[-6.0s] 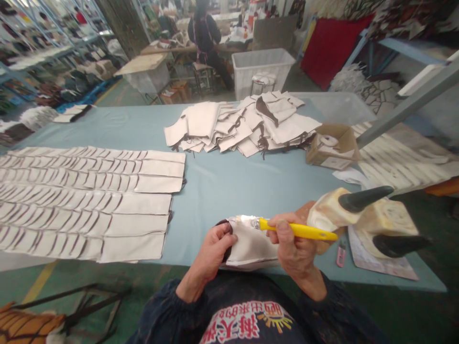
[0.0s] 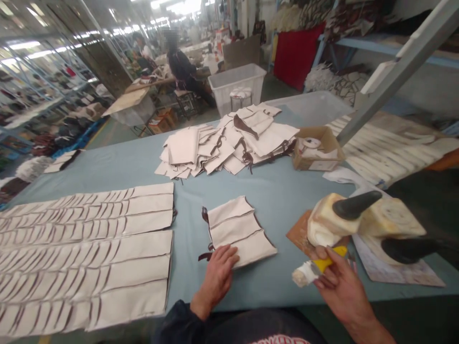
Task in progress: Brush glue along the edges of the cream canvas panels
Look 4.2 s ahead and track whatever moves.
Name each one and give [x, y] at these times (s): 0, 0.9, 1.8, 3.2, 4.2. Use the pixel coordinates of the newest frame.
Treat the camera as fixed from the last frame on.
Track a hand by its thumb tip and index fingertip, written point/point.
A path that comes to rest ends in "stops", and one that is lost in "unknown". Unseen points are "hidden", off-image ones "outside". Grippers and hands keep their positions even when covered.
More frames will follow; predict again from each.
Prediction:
yellow-handled glue brush: [320, 265] [351, 300] [315, 282] [280, 278] hidden
cream canvas panel with brown lining: [239, 232] [242, 241] [226, 252] [242, 285] [254, 261]
left hand: [232, 271]/[244, 260] [268, 249]/[274, 239] [226, 254]/[229, 245] [229, 278]/[237, 265] [236, 265]/[233, 267]
right hand: [325, 244]/[325, 258] [363, 283]/[352, 294] [320, 269]/[313, 274] [285, 268]/[275, 271] unknown

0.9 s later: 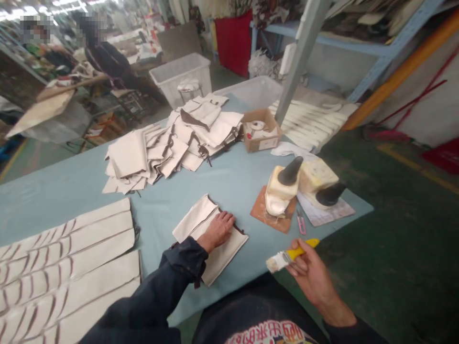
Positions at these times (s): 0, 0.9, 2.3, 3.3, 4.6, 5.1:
yellow-handled glue brush: [293, 254] [265, 251] [231, 262] hidden [298, 212] [295, 229]
cream canvas panel with brown lining: [209, 237] [186, 257] [204, 282] [214, 254] [219, 254] [218, 257]
left hand: [234, 236]/[238, 225] [187, 258]/[189, 248] [188, 282]/[199, 264] [194, 266]/[196, 268] [210, 266]/[211, 261] [215, 270]/[216, 266]
right hand: [297, 237]/[295, 249] [266, 239]/[265, 244] [230, 252]/[230, 256] unknown

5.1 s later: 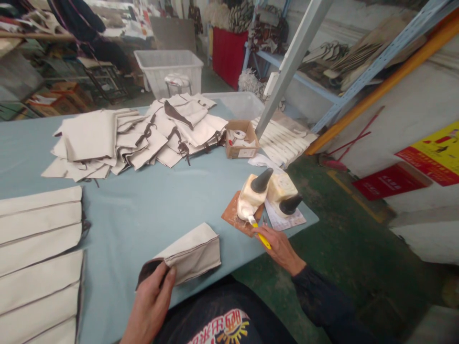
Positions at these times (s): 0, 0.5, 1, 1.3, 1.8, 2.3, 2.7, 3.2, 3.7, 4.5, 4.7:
yellow-handled glue brush: [259, 233] [256, 233] [262, 223] [273, 237] [197, 247] [184, 262] [185, 272] [201, 255] [189, 279] [208, 260] [203, 262]
cream canvas panel with brown lining: [184, 257] [183, 257] [183, 256] [182, 255] [164, 269] [144, 262] [148, 262] [149, 263] stops
left hand: [177, 270]/[180, 267] [177, 270]/[179, 270] [175, 268]/[178, 270] [167, 263]/[176, 258] [154, 277]/[168, 272] [139, 300]/[157, 299] [142, 298]/[156, 305] [145, 299]/[159, 304] [145, 307]/[157, 315] [149, 304]/[162, 310] [151, 301]/[162, 308]
right hand: [258, 236]/[250, 233] [261, 236]/[247, 230] [258, 225]/[255, 222] [271, 232]/[270, 234] [201, 228]/[199, 239] [180, 245]/[184, 262] [182, 251]/[187, 269] [199, 242]/[199, 257] [188, 256]/[190, 272] [205, 246]/[206, 260] [197, 250]/[198, 262]

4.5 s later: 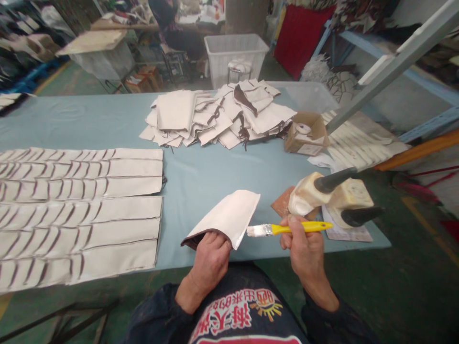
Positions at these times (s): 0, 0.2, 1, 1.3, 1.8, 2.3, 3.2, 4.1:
yellow-handled glue brush: [288, 228] [286, 227] [280, 239] [290, 230] [286, 222] [273, 235] [269, 220] [287, 218]
cream canvas panel with brown lining: [225, 219] [224, 218] [224, 218] [233, 225] [254, 252] [250, 254] [246, 247] [241, 238]
left hand: [225, 245]/[233, 254] [226, 244]/[232, 252] [228, 241]/[235, 248] [226, 228]/[231, 233] [235, 241]/[242, 239] [235, 246]/[243, 240] [233, 240]/[241, 237] [235, 246]/[237, 257]
right hand: [290, 215]/[281, 228] [285, 215]/[277, 227] [279, 221]/[272, 238] [294, 215]/[284, 229] [281, 213]/[269, 224] [262, 227]/[255, 237] [263, 220]/[255, 217] [283, 208]/[273, 215]

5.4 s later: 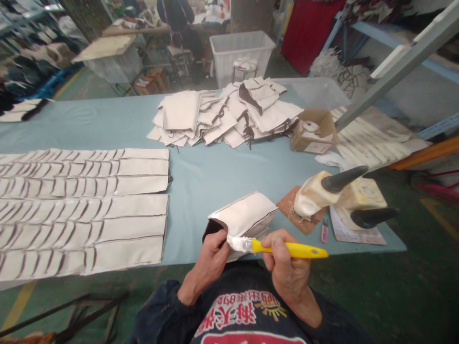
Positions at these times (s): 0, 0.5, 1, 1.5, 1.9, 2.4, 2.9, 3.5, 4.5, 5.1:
yellow-handled glue brush: [276, 247] [279, 233] [275, 223] [292, 237] [265, 229] [255, 207] [262, 195] [277, 241] [281, 226] [285, 226]
cream canvas panel with brown lining: [241, 220] [242, 217] [240, 230] [243, 245] [240, 246] [238, 240] [241, 233] [239, 226] [235, 228] [253, 249]
left hand: [238, 235]/[241, 248] [239, 229]/[243, 236] [242, 233]/[247, 224] [239, 234]/[244, 230] [239, 233]/[244, 229] [234, 227]/[240, 225] [233, 243]/[227, 253] [230, 242]/[239, 250] [236, 236]/[235, 243] [242, 234]/[248, 234]
right hand: [276, 232]/[264, 246] [279, 220]/[268, 234] [276, 215]/[265, 226] [280, 230]/[270, 236] [261, 226]/[253, 233] [251, 204]/[246, 206] [260, 192]/[256, 195] [270, 228]/[261, 240] [279, 213]/[271, 230] [273, 221]/[267, 231]

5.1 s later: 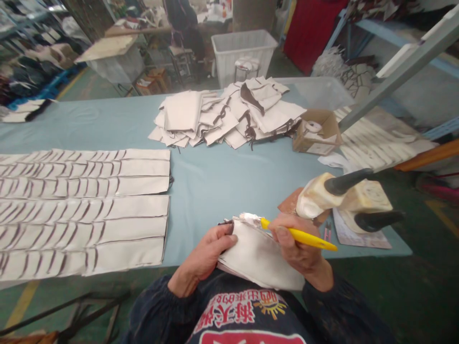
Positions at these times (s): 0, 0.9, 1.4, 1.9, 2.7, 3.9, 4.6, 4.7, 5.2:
yellow-handled glue brush: [287, 231] [281, 239] [287, 231] [269, 204] [298, 223] [290, 231] [289, 217] [302, 225] [280, 219]
cream canvas panel with brown lining: [255, 254] [251, 253] [248, 246] [249, 238] [244, 224] [241, 219] [260, 242] [262, 246] [255, 242]
left hand: [243, 238]/[249, 238] [237, 239]/[244, 236] [238, 237]/[243, 233] [229, 234]/[236, 244] [236, 240]/[237, 255] [239, 231]/[237, 246] [245, 232]/[253, 229] [243, 234]/[252, 230] [241, 234]/[249, 230]
right hand: [275, 226]/[269, 236] [276, 233]/[269, 241] [278, 224]/[270, 224] [266, 201]/[261, 204] [293, 209]/[284, 225] [285, 214]/[276, 230] [281, 214]/[273, 220] [286, 216]/[278, 225] [270, 214]/[264, 222]

